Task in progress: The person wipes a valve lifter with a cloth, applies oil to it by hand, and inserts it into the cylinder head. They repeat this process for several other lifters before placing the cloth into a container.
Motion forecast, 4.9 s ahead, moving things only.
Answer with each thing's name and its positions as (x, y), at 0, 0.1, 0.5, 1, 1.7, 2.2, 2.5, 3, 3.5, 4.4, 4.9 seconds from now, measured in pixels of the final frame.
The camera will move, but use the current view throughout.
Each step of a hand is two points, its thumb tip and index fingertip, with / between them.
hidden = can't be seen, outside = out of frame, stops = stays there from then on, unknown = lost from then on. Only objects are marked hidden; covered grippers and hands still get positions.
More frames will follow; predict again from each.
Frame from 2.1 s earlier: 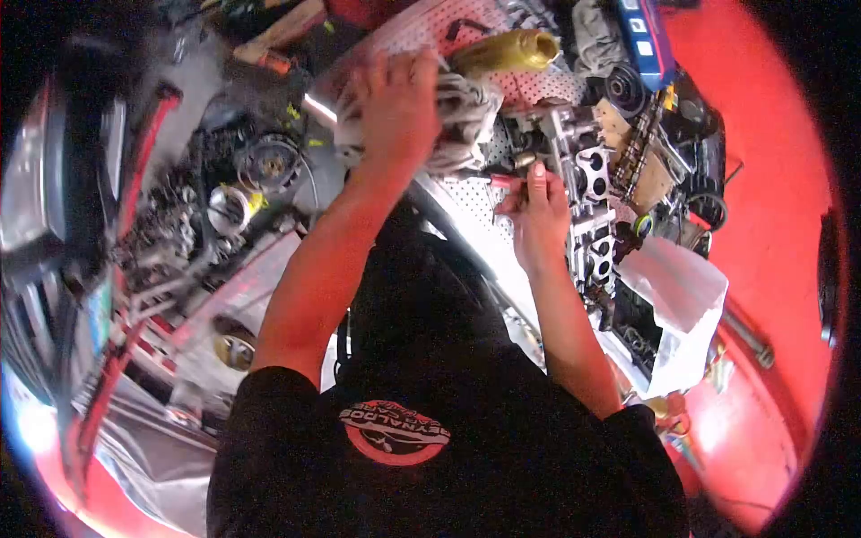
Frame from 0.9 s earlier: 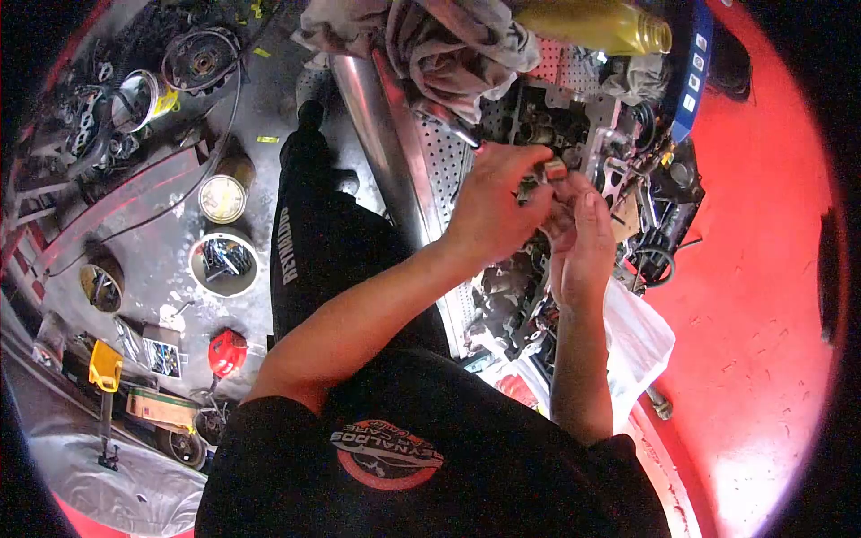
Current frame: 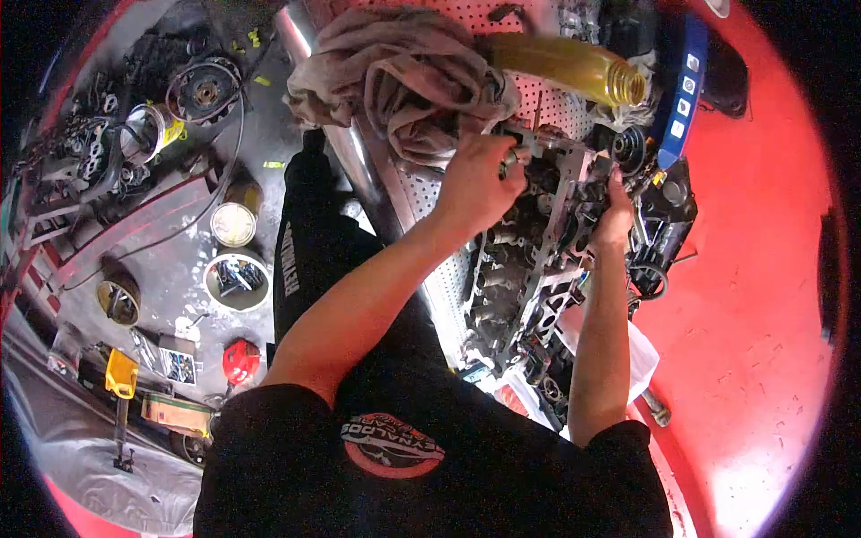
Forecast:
metal valve lifter: (519, 155) (518, 159) (549, 176) (546, 180) hidden hidden hidden hidden hidden hidden hidden
left hand: (519, 174)/(513, 151) (516, 171)/(507, 149) (544, 191)/(542, 169) (543, 184)/(543, 170) (544, 173)/(529, 165) (551, 182)/(533, 171) (547, 185)/(532, 172) (539, 203)/(531, 173) (534, 231)/(498, 161) (518, 282)/(478, 218) (513, 299)/(478, 235)
right hand: (619, 172)/(600, 161) (618, 173)/(604, 161) (620, 173)/(606, 162) (617, 174)/(608, 164) (617, 173)/(604, 168) (618, 173)/(602, 163) (613, 175)/(596, 163) (610, 186)/(593, 177) (606, 208)/(589, 196) (592, 251)/(589, 235) (591, 255)/(576, 247)

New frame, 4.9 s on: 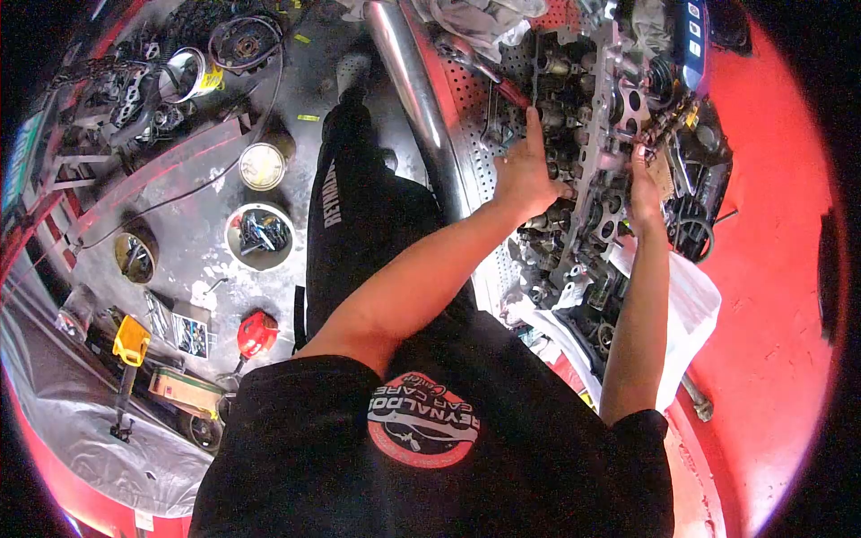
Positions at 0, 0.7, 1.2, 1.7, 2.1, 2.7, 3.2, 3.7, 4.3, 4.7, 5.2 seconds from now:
metal valve lifter: hidden hidden hidden hidden hidden hidden hidden hidden hidden (764, 115) (709, 368)
yellow tape label: hidden hidden hidden hidden hidden hidden hidden hidden hidden (765, 113) (709, 368)
left hand: (567, 192)/(524, 114) (563, 223)/(526, 142) (552, 234)/(523, 153) (533, 224)/(522, 150) outside unknown
right hand: (642, 148)/(624, 160) (640, 181)/(623, 184) (638, 192)/(611, 181) (635, 201)/(616, 188) (697, 165)/(687, 158) (679, 68)/(677, 65) (722, 51)/(714, 47) (723, 61)/(710, 52) unknown

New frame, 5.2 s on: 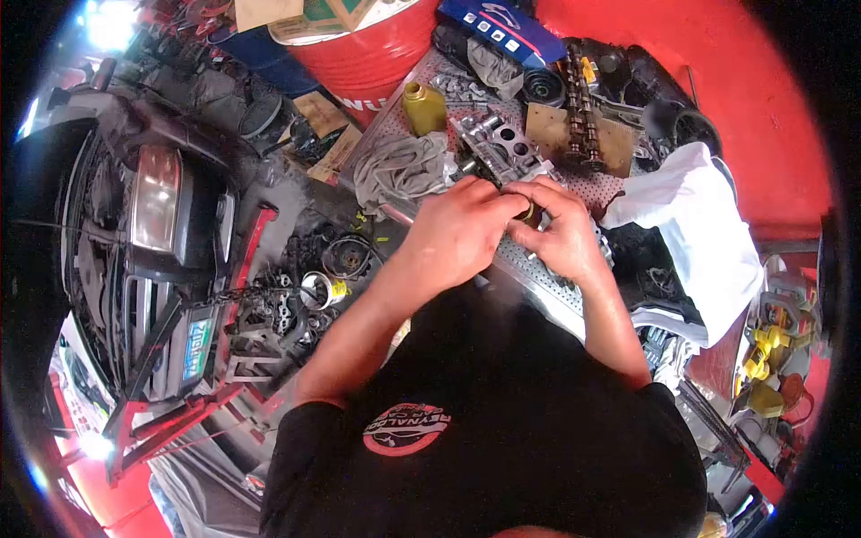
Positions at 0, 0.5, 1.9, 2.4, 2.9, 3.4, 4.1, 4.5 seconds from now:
metal valve lifter: (529, 213) (531, 239) (504, 199) (510, 212) (507, 204) (500, 196) (490, 186) (471, 193)
yellow tape label: (529, 213) (532, 236) (506, 204) (510, 218) (509, 219) (487, 222) (495, 229) (322, 211)
left hand: (495, 222)/(516, 203) (512, 248)/(516, 244) (488, 192)/(494, 182) (496, 206)/(494, 204) (501, 241)/(497, 238) (466, 227)/(466, 221) (482, 238)/(486, 236) (311, 211)/(309, 212)
right hand: (512, 226)/(513, 190) (519, 264)/(506, 233) (518, 177)/(498, 196) (523, 192)/(506, 204) (521, 189)/(508, 197) (500, 201)/(494, 206) (502, 176)/(491, 182) (486, 186)/(478, 192)

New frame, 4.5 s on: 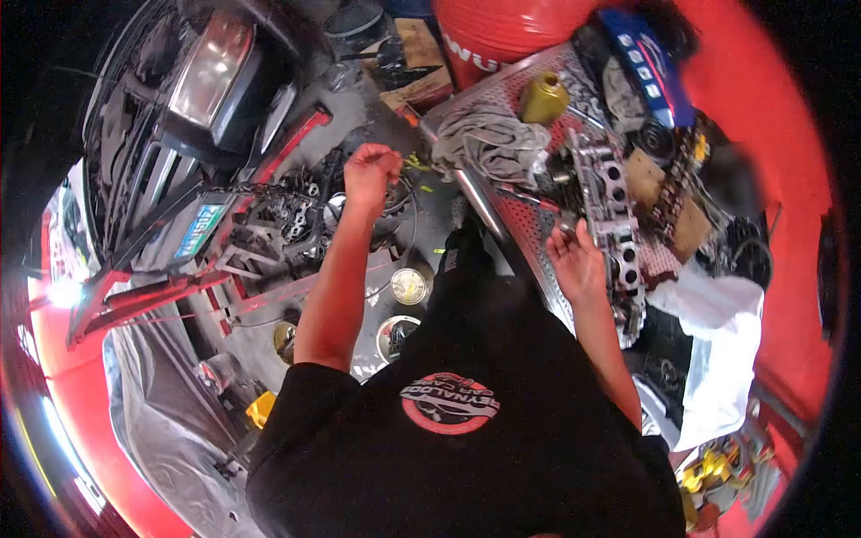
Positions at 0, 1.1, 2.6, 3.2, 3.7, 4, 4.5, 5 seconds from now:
grey cloth rag: (491, 145) (497, 104) (513, 116) (514, 121) (513, 115) (516, 120) (509, 117) (506, 120)
metal valve lifter: (568, 222) (532, 124) hidden hidden hidden hidden (511, 130) (513, 152)
left hand: (397, 155)/(393, 156) (492, 111)/(491, 108) (507, 128)/(509, 120) (498, 127)/(508, 125) (506, 129)/(511, 127) (508, 127)/(510, 126) (497, 128)/(506, 134) (483, 124)/(478, 115)
right hand: (585, 223)/(575, 225) (547, 117)/(532, 121) (515, 118)/(496, 118) (506, 123)/(492, 122) (509, 132)/(512, 126) (524, 131)/(514, 135) (519, 112)/(516, 116) (534, 134)/(519, 145)

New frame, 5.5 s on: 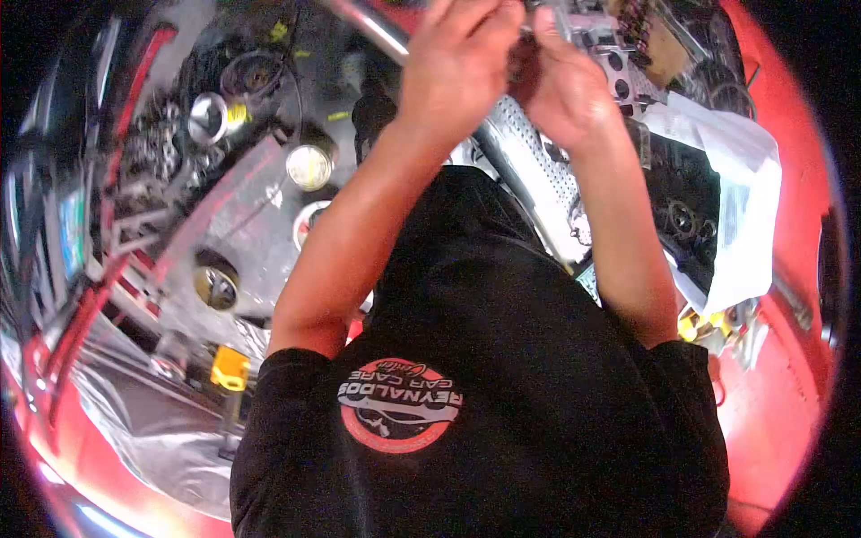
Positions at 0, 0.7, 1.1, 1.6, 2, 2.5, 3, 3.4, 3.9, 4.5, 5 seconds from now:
metal valve lifter: (522, 51) (514, 134) (524, 144) (513, 139) (541, 118) (542, 115) (541, 117) (543, 117) hidden hidden hidden
left hand: (509, 43)/(525, 9) (516, 138)/(499, 118) (521, 144)/(517, 144) (515, 139)/(505, 141) (540, 118)/(534, 115) (546, 121)/(540, 120) (545, 122)/(543, 120) (546, 120)/(541, 125) (544, 118)/(543, 112) stops
right hand: (544, 12)/(498, 21) (551, 105)/(555, 96) (653, 82)/(637, 93) (632, 90)/(616, 89) stops

